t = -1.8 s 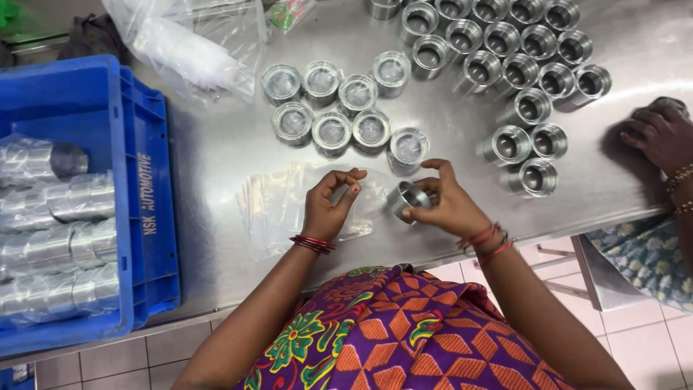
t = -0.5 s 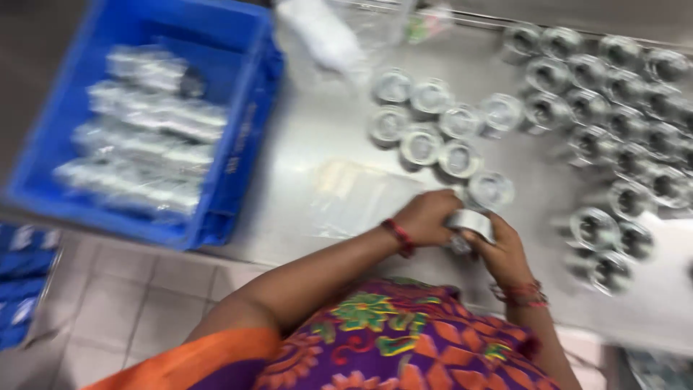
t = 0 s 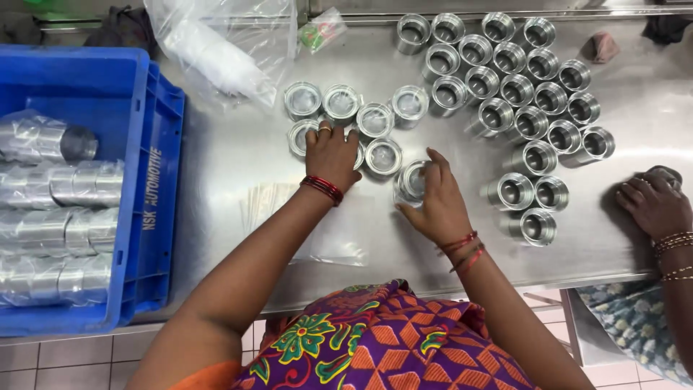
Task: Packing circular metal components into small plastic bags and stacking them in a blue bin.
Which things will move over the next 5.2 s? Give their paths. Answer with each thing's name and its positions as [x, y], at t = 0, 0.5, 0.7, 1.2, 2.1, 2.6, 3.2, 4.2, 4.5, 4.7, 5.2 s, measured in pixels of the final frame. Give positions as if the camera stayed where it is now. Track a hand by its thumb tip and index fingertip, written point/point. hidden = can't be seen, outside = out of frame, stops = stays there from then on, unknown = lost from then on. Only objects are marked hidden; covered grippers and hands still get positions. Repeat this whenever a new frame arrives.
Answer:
circular metal component: [412, 184] [406, 187] [404, 187] [382, 161] [172, 155] hidden hidden hidden hidden hidden hidden
bagged metal component: [417, 177] [404, 190] [402, 192] [357, 167] [151, 156] hidden hidden hidden hidden hidden hidden
bagged metal component: [382, 157] [378, 158] [377, 159] [333, 175] hidden hidden hidden hidden hidden hidden hidden
bagged metal component: [346, 154] [371, 152] [369, 154] [308, 182] hidden hidden hidden hidden hidden hidden hidden
bagged metal component: [303, 138] [303, 138] [303, 138] [303, 138] [303, 138] [303, 138] [303, 138] [348, 150] [312, 155] [171, 153] [30, 133]
bagged metal component: [341, 104] [341, 104] [341, 104] [341, 104] [341, 104] [341, 104] [341, 104] [353, 155] [336, 157] [211, 147] [62, 129]
bagged metal component: [375, 120] [375, 120] [375, 120] [375, 120] [375, 120] [375, 120] [375, 120] [384, 167] [345, 162] [200, 156] [51, 136]
bagged metal component: [409, 104] [409, 104] [409, 104] [409, 104] [409, 104] [409, 104] [410, 114] [393, 159] [379, 162] [269, 139] [113, 128]
left hand: [355, 176]/[351, 134] [382, 166]/[386, 143] [375, 162]/[385, 140] [325, 215]/[313, 149] [156, 185]/[156, 136] [62, 125]/[44, 148] [298, 157]/[288, 113] [347, 167]/[360, 136] [340, 188]/[327, 126] [230, 185]/[207, 110] [65, 164]/[44, 102]
right hand: [407, 204]/[421, 171] [401, 207]/[405, 169] [403, 206]/[408, 168] [347, 201]/[357, 131] [170, 167]/[172, 134] [227, 167]/[206, 151] [430, 124]/[400, 93] [389, 175]/[395, 143] [347, 186]/[360, 135] [244, 172]/[256, 110] [108, 123]/[115, 95]

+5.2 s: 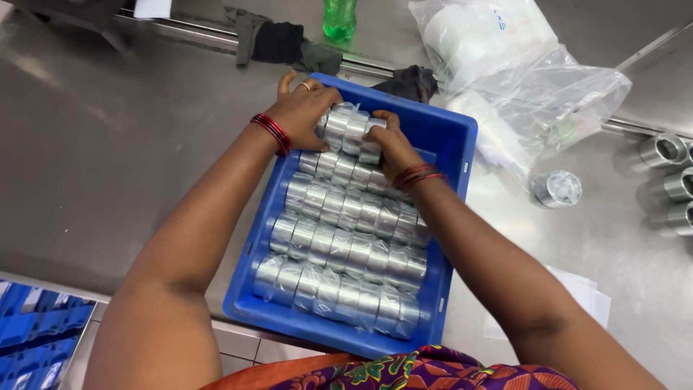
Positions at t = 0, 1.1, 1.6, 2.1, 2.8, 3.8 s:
bagged metal component: [559, 188] [527, 201] [384, 128] [393, 127] [498, 142] [498, 142]
circular metal component: outside outside outside outside outside [688, 330]
circular metal component: outside outside outside outside outside [665, 271]
small clear plastic bag: hidden hidden hidden hidden [543, 297] [644, 321]
left hand: [325, 154]/[338, 105] [315, 133]/[332, 117] [355, 134]/[379, 106] [348, 141]/[360, 133] [552, 296]/[556, 289] [660, 310]/[661, 306]
right hand: [367, 133]/[370, 113] [509, 211]/[535, 186] [377, 139]/[398, 118] [381, 166]/[384, 130] [671, 360]/outside [605, 339]/[596, 289]

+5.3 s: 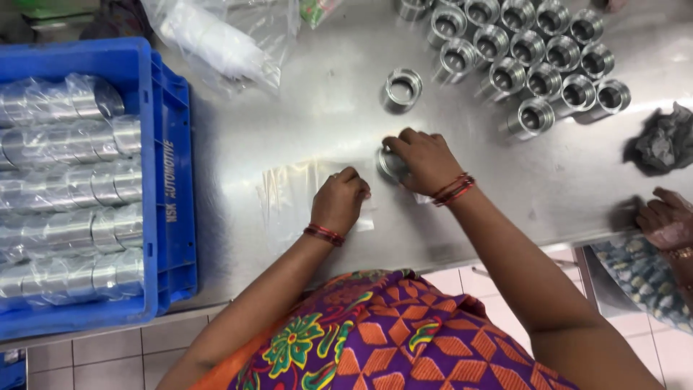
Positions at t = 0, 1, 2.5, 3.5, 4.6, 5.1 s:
circular metal component: [392, 160] [367, 177] [357, 99] stops
circular metal component: [402, 89] [402, 89] [383, 202] [389, 143] [392, 125] [392, 125]
circular metal component: [457, 58] [457, 58] [457, 58] [457, 58] [436, 118] [419, 194]
small clear plastic bag: [352, 200] [369, 190] hidden hidden hidden hidden
small clear plastic bag: hidden hidden hidden hidden [357, 209] [385, 204]
left hand: [368, 192]/[366, 190] [353, 190]/[359, 158] [374, 182]/[369, 178] [362, 204]/[360, 190] [359, 193]/[357, 192] [389, 195]/[387, 193]
right hand: [405, 177]/[387, 143] [367, 185]/[376, 172] [373, 229]/[358, 161] [398, 153]/[393, 136] [417, 143]/[428, 116] [395, 220]/[379, 181]

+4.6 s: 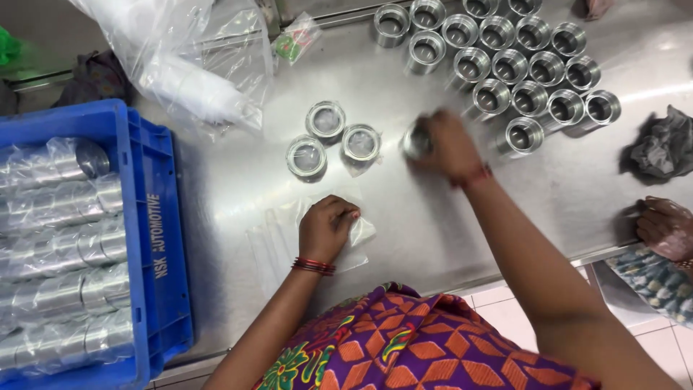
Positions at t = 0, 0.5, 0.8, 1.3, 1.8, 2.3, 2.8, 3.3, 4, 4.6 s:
circular metal component: [306, 157] [306, 157] [306, 157] [306, 157] [306, 157] [306, 157] [306, 157] [306, 157] [355, 180] [354, 156]
circular metal component: [419, 141] [401, 216] [385, 212] [428, 202] [426, 182] stops
circular metal component: [523, 135] [523, 135] [523, 135] [523, 135] [507, 149] [386, 216] [367, 224] [350, 160] [360, 167] [381, 137]
small clear plastic bag: [355, 230] [379, 226] [378, 232] hidden hidden hidden hidden hidden hidden hidden
small clear plastic bag: hidden hidden hidden hidden [355, 227] [363, 229] [374, 232] hidden hidden hidden
left hand: [355, 214]/[354, 213] [382, 217]/[379, 215] [373, 224]/[369, 210] [384, 227]/[376, 208] [359, 224]/[352, 217] [354, 229]/[352, 226] [365, 240]/[361, 208] [344, 206]/[299, 164] [143, 228]/[109, 201] [175, 233]/[169, 206]
right hand: [409, 159]/[417, 132] [393, 238]/[374, 201] [376, 217]/[384, 202] [422, 210]/[419, 195] [481, 164]/[520, 126] [386, 228]/[378, 198] [378, 223]/[382, 207] [360, 164]/[349, 141] [373, 180]/[355, 148] [378, 161]/[389, 116]

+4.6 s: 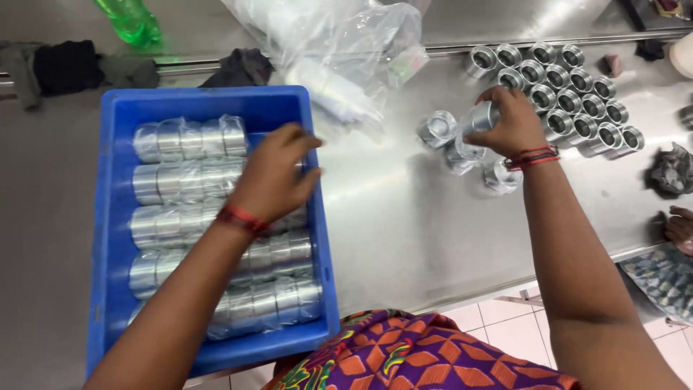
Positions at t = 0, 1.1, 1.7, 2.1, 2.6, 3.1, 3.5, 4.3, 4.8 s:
blue plastic bin: [214, 230] [214, 230] [214, 230] [214, 230] [214, 230] [252, 197] [264, 211] [21, 262] [12, 251]
bundle of small plastic bags: [336, 94] [336, 94] [336, 94] [336, 94] [336, 94] [336, 94] [336, 94] [336, 94] [347, 72]
circular metal component: [474, 125] [453, 137] [295, 134] hidden hidden hidden hidden hidden hidden
circular metal component: [437, 128] [409, 145] [271, 137] hidden hidden hidden hidden hidden hidden
circular metal component: [486, 115] [479, 133] [311, 133] hidden hidden hidden hidden hidden hidden
left hand: [318, 172]/[319, 146] [421, 174]/[416, 105] [287, 159]/[281, 105] [290, 135]/[287, 87] [261, 121]/[265, 98] [208, 223]/[127, 178] [153, 316]/[125, 305] unknown
right hand: [469, 140]/[485, 102] [434, 172]/[437, 109] [300, 160]/[287, 103] [307, 119]/[309, 116] [287, 134]/[286, 135] [340, 210]/[345, 146] [344, 255]/[343, 189] [341, 174]/[334, 170] [351, 88]/[364, 63]

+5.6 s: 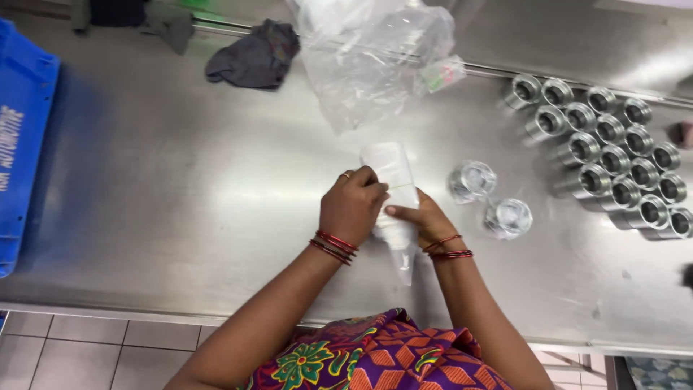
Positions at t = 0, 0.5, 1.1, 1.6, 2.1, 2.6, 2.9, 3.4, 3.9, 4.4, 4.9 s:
bundle of small plastic bags: [392, 195] [418, 221] [451, 242] [468, 234] [406, 216] [345, 243] [347, 233] [375, 237] [402, 270] [436, 252] [439, 275]
circular metal component: [473, 181] [473, 181] [473, 181] [473, 181] [473, 181] [473, 181] [450, 164] [427, 133] stops
circular metal component: [509, 218] [509, 218] [509, 218] [509, 218] [509, 218] [490, 216] [467, 188] [440, 163] stops
green rubber band: hidden hidden [386, 115] [404, 85] [461, 113] [461, 113] [461, 113] [461, 113] hidden hidden hidden
left hand: [382, 196]/[385, 189] [381, 184]/[382, 173] [375, 107]/[374, 108] [393, 94]/[397, 71] [363, 184]/[408, 182] [324, 223]/[354, 209] [333, 215]/[358, 202] [378, 217]/[376, 207] [383, 263]/[375, 244] [367, 229]/[394, 225] [405, 274]/[401, 256]
right hand: [391, 208]/[390, 186] [407, 235]/[401, 205] [453, 256]/[443, 224] [467, 252]/[463, 222] [407, 233]/[404, 202] [476, 239]/[496, 172] [450, 213]/[472, 150] [389, 262]/[408, 200] [418, 274]/[425, 241] [458, 254]/[475, 201] [472, 287]/[467, 255]

